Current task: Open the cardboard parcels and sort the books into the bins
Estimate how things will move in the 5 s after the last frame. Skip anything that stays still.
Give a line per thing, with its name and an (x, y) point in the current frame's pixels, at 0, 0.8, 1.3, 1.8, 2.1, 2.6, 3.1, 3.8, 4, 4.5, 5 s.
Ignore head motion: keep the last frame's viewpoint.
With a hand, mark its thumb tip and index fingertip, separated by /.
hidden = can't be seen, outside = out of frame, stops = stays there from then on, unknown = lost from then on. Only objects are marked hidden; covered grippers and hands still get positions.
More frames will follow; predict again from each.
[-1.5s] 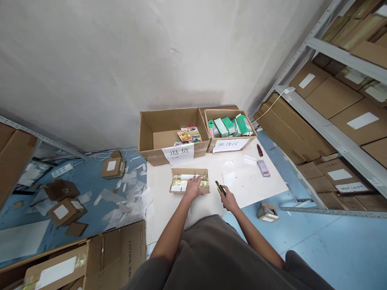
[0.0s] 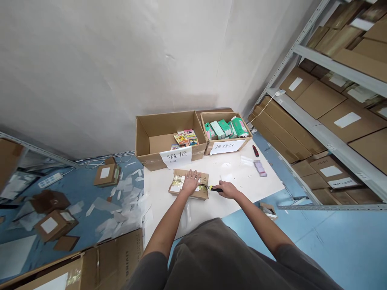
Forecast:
small taped cardboard parcel: (189, 184) (193, 186) (202, 195) (203, 194) (198, 187) (193, 183) stops
yellow and black utility knife: (216, 189) (214, 176) (212, 168) (219, 188) (213, 174) (213, 168) (214, 175) (217, 193) (216, 192) (216, 192) (221, 195)
left hand: (200, 183)/(201, 174) (204, 181)/(200, 173) (195, 190)/(192, 180) (196, 203)/(203, 193) (195, 201)/(199, 187) (197, 197)/(198, 182) (201, 198)/(204, 185) (201, 197)/(204, 185) (202, 198)/(204, 185) (202, 198)/(204, 185) (202, 190)/(202, 179)

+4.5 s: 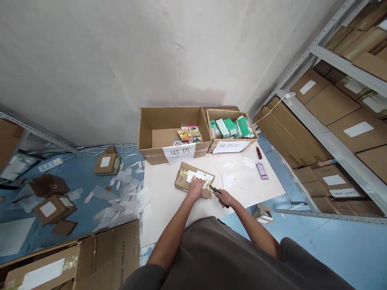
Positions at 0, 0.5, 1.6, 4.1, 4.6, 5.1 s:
small taped cardboard parcel: (195, 180) (194, 181) (194, 179) (203, 184) (200, 186) (199, 185)
yellow and black utility knife: (216, 193) (222, 196) (217, 186) (211, 184) (215, 192) (213, 192)
left hand: (201, 197)/(205, 184) (202, 188)/(203, 178) (204, 179)/(203, 169) (191, 187)/(187, 184) (198, 191)/(194, 188) (190, 192)/(185, 190)
right hand: (214, 194)/(217, 197) (218, 196)/(221, 200) (216, 189)/(219, 187) (206, 183)/(205, 180) (214, 186)/(212, 185) (209, 191)/(206, 185)

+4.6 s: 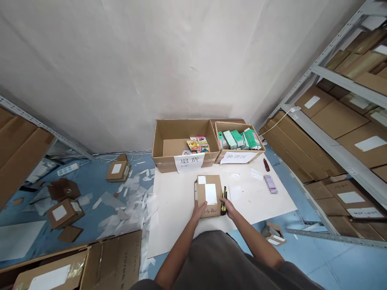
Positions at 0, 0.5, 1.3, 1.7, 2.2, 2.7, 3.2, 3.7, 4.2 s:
small taped cardboard parcel: (209, 196) (208, 194) (207, 190) (207, 190) (207, 191) (209, 190) stops
yellow and black utility knife: (224, 202) (222, 202) (209, 181) (209, 180) (208, 184) (213, 190) (223, 206) (233, 192) (230, 179)
left hand: (207, 201)/(203, 198) (198, 201)/(193, 199) (207, 201)/(202, 178) (208, 201)/(203, 178) (207, 201)/(202, 178) (208, 200)/(201, 178) (208, 199)/(202, 178) (211, 197)/(199, 181) (219, 204)/(220, 190)
right hand: (222, 196)/(220, 195) (218, 200)/(214, 194) (211, 186)/(209, 175) (210, 184)/(206, 174) (209, 186)/(206, 177) (215, 197)/(210, 188) (225, 214)/(221, 208) (224, 193)/(233, 188) (224, 186)/(231, 175)

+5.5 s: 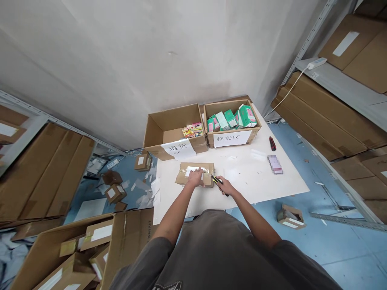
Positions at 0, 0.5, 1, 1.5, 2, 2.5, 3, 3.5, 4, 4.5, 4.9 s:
small taped cardboard parcel: (195, 175) (195, 174) (194, 174) (194, 174) (195, 178) (204, 177) (193, 179) stops
yellow and black utility knife: (218, 183) (223, 182) (219, 180) (237, 167) (217, 170) (221, 172) (214, 165) (215, 183) (214, 189) stops
left hand: (203, 188)/(204, 174) (204, 177)/(200, 162) (203, 174)/(200, 162) (203, 173)/(200, 163) (200, 174)/(191, 168) (198, 197)/(209, 181) (201, 194)/(203, 180) (201, 193)/(201, 179) stops
right hand: (216, 183)/(215, 179) (222, 182)/(221, 177) (220, 183)/(216, 177) (235, 172)/(234, 166) (210, 172)/(218, 167) (214, 177)/(221, 168) (208, 172)/(213, 163) (217, 184)/(216, 185) (214, 188)/(215, 191) (212, 189)/(213, 192) (210, 189)/(211, 193)

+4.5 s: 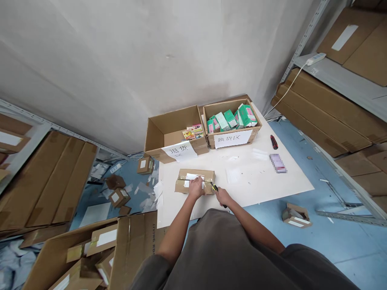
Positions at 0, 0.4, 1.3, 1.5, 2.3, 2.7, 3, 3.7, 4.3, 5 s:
yellow and black utility knife: (216, 189) (214, 189) (217, 189) (215, 184) (219, 193) (216, 197) (216, 199) (219, 199) (217, 194) (223, 194)
left hand: (204, 195)/(203, 180) (204, 195)/(203, 178) (204, 196)/(203, 180) (203, 196)/(204, 182) (204, 196)/(204, 180) (203, 196)/(204, 183) (203, 195)/(204, 183) (203, 196)/(205, 183) (204, 195)/(206, 183) (205, 184)/(202, 171)

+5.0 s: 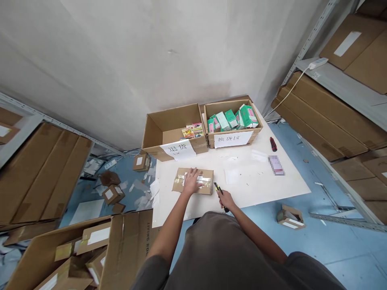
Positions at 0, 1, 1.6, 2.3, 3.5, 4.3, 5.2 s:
small taped cardboard parcel: (193, 181) (192, 182) (191, 181) (184, 183) (174, 181) (163, 182) (164, 182)
yellow and black utility knife: (221, 195) (235, 180) (238, 182) stops
pink and yellow book: hidden hidden hidden hidden (127, 186) (127, 186) (146, 184)
left hand: (203, 185)/(201, 171) (204, 180)/(201, 170) (202, 177)/(199, 169) (186, 180)/(184, 172) (168, 187)/(165, 176) (159, 202)/(156, 203) (159, 203)/(157, 204)
right hand: (217, 191)/(218, 197) (232, 183)/(235, 182) (244, 178)/(243, 178) (198, 182)/(204, 175) unknown

